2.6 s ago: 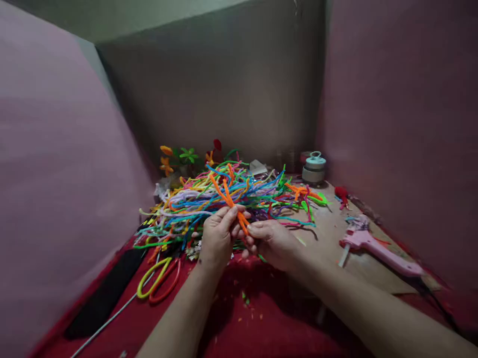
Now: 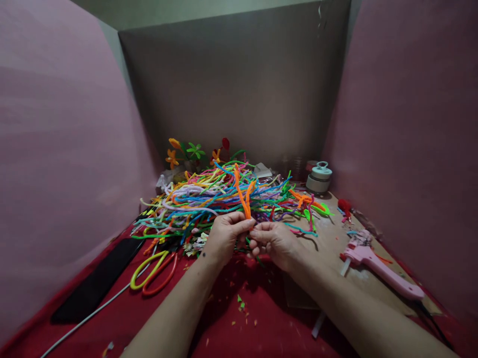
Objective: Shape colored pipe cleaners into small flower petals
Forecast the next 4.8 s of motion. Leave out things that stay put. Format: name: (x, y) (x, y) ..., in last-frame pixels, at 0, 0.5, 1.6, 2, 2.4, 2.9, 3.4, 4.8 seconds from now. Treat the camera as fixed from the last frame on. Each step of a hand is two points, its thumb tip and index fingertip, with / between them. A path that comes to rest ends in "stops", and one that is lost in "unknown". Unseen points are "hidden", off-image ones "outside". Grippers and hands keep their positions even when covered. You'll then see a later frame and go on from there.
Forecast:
orange pipe cleaner petal: (246, 208) (247, 218) (246, 226) (243, 221) (246, 229) (249, 216) (249, 218) (245, 237)
left hand: (254, 219)/(249, 228) (255, 222)/(251, 224) (244, 232)/(251, 233) (249, 234)/(243, 242) (247, 223)/(241, 230) (253, 229)/(242, 239) (246, 219)/(243, 227) (244, 230)/(240, 235)
right hand: (248, 233)/(254, 237) (250, 231)/(251, 234) (252, 236)/(253, 239) (250, 238)/(246, 241) (257, 232)/(251, 238) (252, 236)/(249, 243) (249, 230)/(250, 236) (246, 244)/(250, 255)

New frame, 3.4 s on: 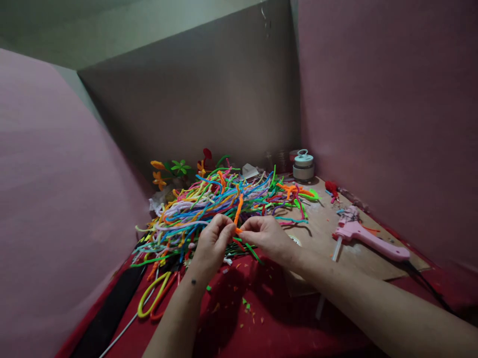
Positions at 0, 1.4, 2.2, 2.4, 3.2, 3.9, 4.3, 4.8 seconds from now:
orange pipe cleaner petal: (237, 223) (237, 241) (239, 239) (240, 239) (240, 238) (240, 238) (239, 242) (244, 235)
left hand: (234, 224)/(233, 233) (234, 236)/(232, 241) (236, 231)/(235, 236) (236, 232)/(234, 237) (235, 230)/(236, 236) (240, 229)/(238, 240) (243, 232)/(239, 239) (241, 228)/(241, 233)
right hand: (239, 234)/(241, 239) (239, 247)/(245, 257) (237, 245)/(239, 254) (240, 246)/(246, 254) (241, 245)/(247, 255) (236, 245)/(243, 252) (237, 244)/(241, 254) (240, 238)/(244, 242)

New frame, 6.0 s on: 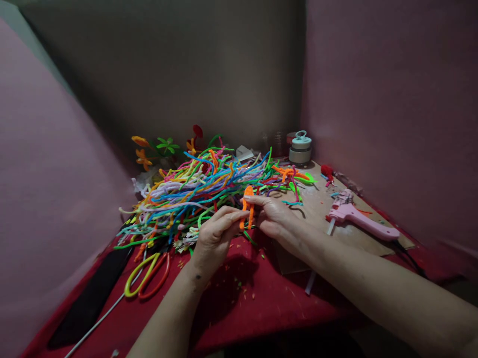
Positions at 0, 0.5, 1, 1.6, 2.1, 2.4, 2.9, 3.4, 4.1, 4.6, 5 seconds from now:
orange pipe cleaner petal: (248, 202) (240, 207) (239, 209) (237, 212) (238, 212) (237, 210) (238, 211) (238, 209) (244, 208) (243, 207) (240, 207)
left hand: (242, 224)/(253, 214) (239, 222)/(244, 215) (231, 220)/(235, 223) (233, 225)/(234, 231) (235, 227)/(239, 229) (234, 217)/(224, 204) (236, 223)/(236, 231) (243, 221)/(237, 210) (246, 235)/(246, 222) (239, 217)/(236, 218) (237, 214)/(236, 221)
right hand: (244, 199)/(246, 199) (243, 210)/(247, 215) (241, 218)/(244, 218) (240, 221)/(243, 222) (234, 221)/(236, 222) (237, 219)/(236, 219) (235, 216)/(237, 221) (236, 211)/(239, 213) (241, 207)/(243, 208) (236, 210)/(239, 211) (237, 206)/(239, 212)

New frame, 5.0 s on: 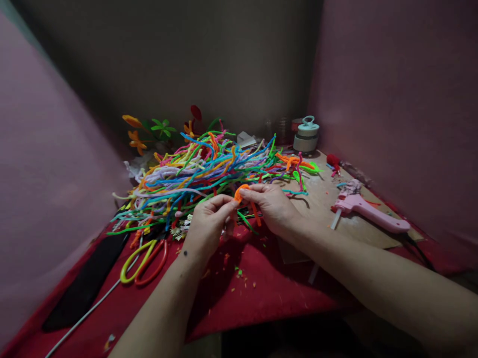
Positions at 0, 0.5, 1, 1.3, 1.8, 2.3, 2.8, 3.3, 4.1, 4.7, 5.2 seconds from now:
orange pipe cleaner petal: (243, 194) (232, 189) (232, 185) (234, 186) (237, 189) (238, 188) (238, 189) (235, 187) (244, 187) (243, 198) (239, 204)
left hand: (240, 201)/(238, 208) (227, 195)/(225, 196) (233, 198)/(231, 200) (235, 200)/(234, 203) (234, 202)/(234, 206) (234, 205)/(234, 208) (235, 205)/(235, 208) (230, 202)/(229, 204) (237, 204)/(237, 203) (236, 202)/(232, 208) (228, 204)/(224, 210)
right hand: (240, 192)/(241, 200) (231, 206)/(240, 214) (243, 184)/(245, 189) (243, 182)/(244, 188) (235, 201)/(233, 201) (238, 199)/(235, 201) (239, 200)/(235, 203) (235, 195)/(240, 202) (235, 196)/(236, 198) (235, 198)/(241, 203) (232, 204)/(240, 210)

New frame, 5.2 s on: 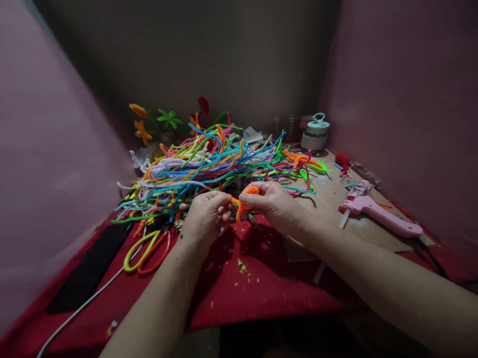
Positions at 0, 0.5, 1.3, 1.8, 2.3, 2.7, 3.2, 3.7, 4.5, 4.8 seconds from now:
orange pipe cleaner petal: (245, 199) (246, 194) (248, 191) (249, 194) (244, 188) (245, 188) (239, 206) (239, 206) (236, 201) (243, 192)
left hand: (234, 198)/(229, 204) (230, 196)/(226, 201) (252, 200)/(251, 204) (251, 204)/(246, 213) (247, 200)/(243, 209) (235, 192)/(231, 188) (236, 194)/(236, 200) (236, 199)/(236, 202) (239, 195)/(235, 200) (245, 198)/(242, 196)
right hand: (238, 198)/(246, 204) (242, 190)/(247, 197) (248, 179)/(252, 196) (250, 179)/(256, 191) (244, 189)/(244, 190) (239, 193)/(239, 199) (235, 207)/(239, 219) (235, 210)/(240, 220) (233, 205)/(236, 217) (241, 193)/(248, 192)

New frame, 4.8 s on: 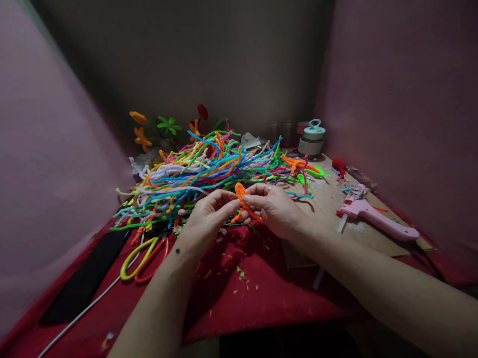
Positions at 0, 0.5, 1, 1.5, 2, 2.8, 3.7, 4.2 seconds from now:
right hand: (240, 199)/(247, 198) (241, 204)/(247, 197) (238, 204)/(240, 196) (242, 210)/(244, 200) (240, 205)/(246, 202) (243, 203)/(240, 207) (244, 206)/(248, 212) (240, 211)/(241, 221)

